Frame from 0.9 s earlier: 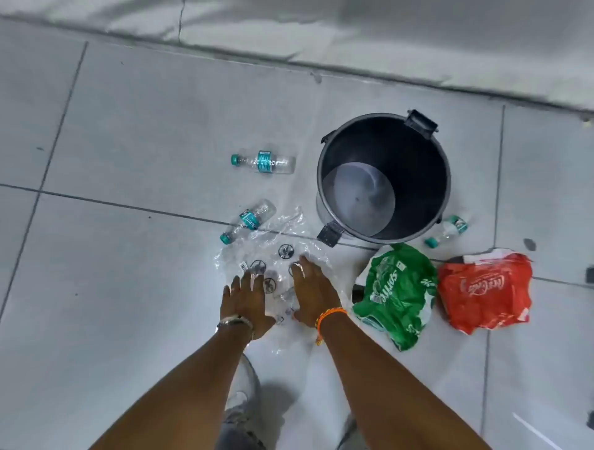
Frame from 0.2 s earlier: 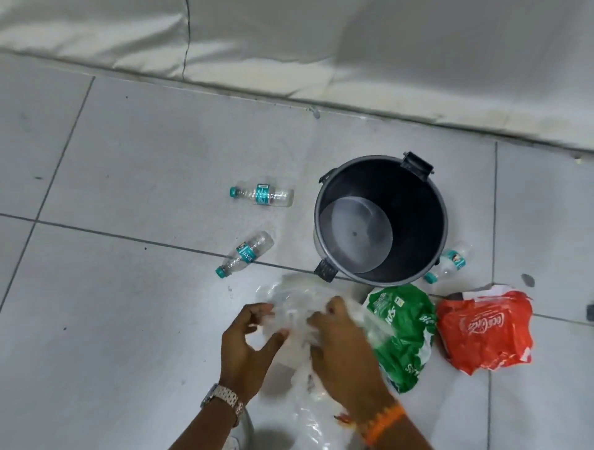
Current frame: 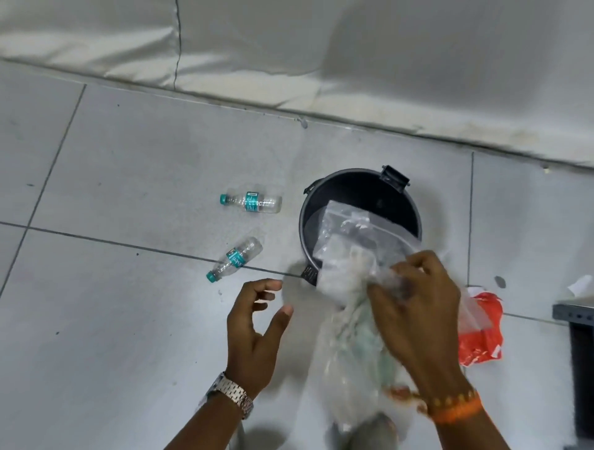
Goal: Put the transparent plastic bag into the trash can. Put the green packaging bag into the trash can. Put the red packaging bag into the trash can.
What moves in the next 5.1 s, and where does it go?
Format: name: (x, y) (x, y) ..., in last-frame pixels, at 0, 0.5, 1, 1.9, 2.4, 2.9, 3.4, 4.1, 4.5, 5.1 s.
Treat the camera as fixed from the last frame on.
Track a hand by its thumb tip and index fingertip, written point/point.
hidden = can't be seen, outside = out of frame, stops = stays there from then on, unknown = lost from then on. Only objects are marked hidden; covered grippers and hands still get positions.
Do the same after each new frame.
transparent plastic bag: (367, 302) (345, 241) (355, 242) (355, 242) hidden hidden hidden hidden hidden hidden
green Sprite packaging bag: (376, 339) (376, 339) (385, 324) (398, 203) (418, 235) stops
red Coca-Cola packaging bag: (481, 329) (481, 329) (481, 329) (481, 329) (481, 329) (446, 324) (483, 287) (352, 220) (351, 232) (351, 232)
plastic bottle with teal label: (427, 267) (427, 267) (427, 267) (427, 267) (427, 267) (427, 267) (427, 267) (427, 267) (427, 267) (459, 236)
left hand: (288, 305)/(280, 287) (311, 255)/(302, 244) (312, 257)/(302, 245) (312, 258)/(303, 244) (312, 258)/(301, 246) (309, 251)/(302, 238) stops
right hand: (369, 283)/(378, 287) (325, 240)/(349, 214) (345, 351)/(373, 291) (354, 235)/(375, 210) (487, 275)/(493, 273) (387, 322)/(418, 303) (467, 291)/(499, 278) (333, 241)/(340, 222) (452, 256)/(456, 252) (440, 252)/(445, 237)

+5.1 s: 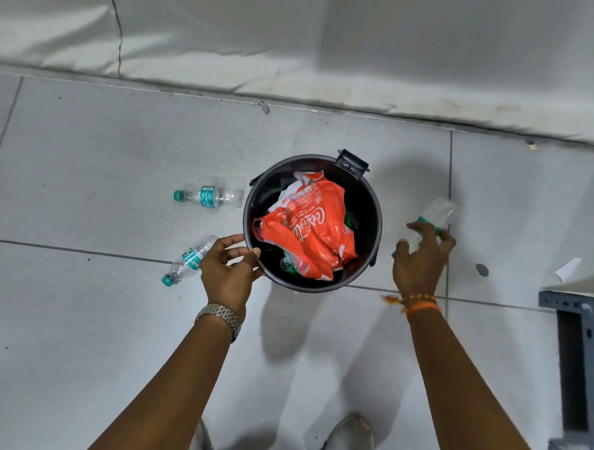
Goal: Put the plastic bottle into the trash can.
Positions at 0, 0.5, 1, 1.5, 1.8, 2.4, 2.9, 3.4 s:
plastic bottle with teal label: (426, 225) (329, 205) (323, 207) stops
plastic bottle with teal label: (190, 260) (190, 260) (171, 267) (182, 263) (291, 225) (276, 239) (276, 239) hidden
left hand: (257, 251)/(246, 239) (255, 254)/(241, 242) (168, 350)/(168, 339) (147, 358)/(144, 349) (163, 360)/(160, 349) unknown
right hand: (404, 244)/(409, 227) (320, 244)/(325, 222) (190, 274)/(177, 252) (180, 288)/(185, 259) (259, 247)/(299, 231) unknown

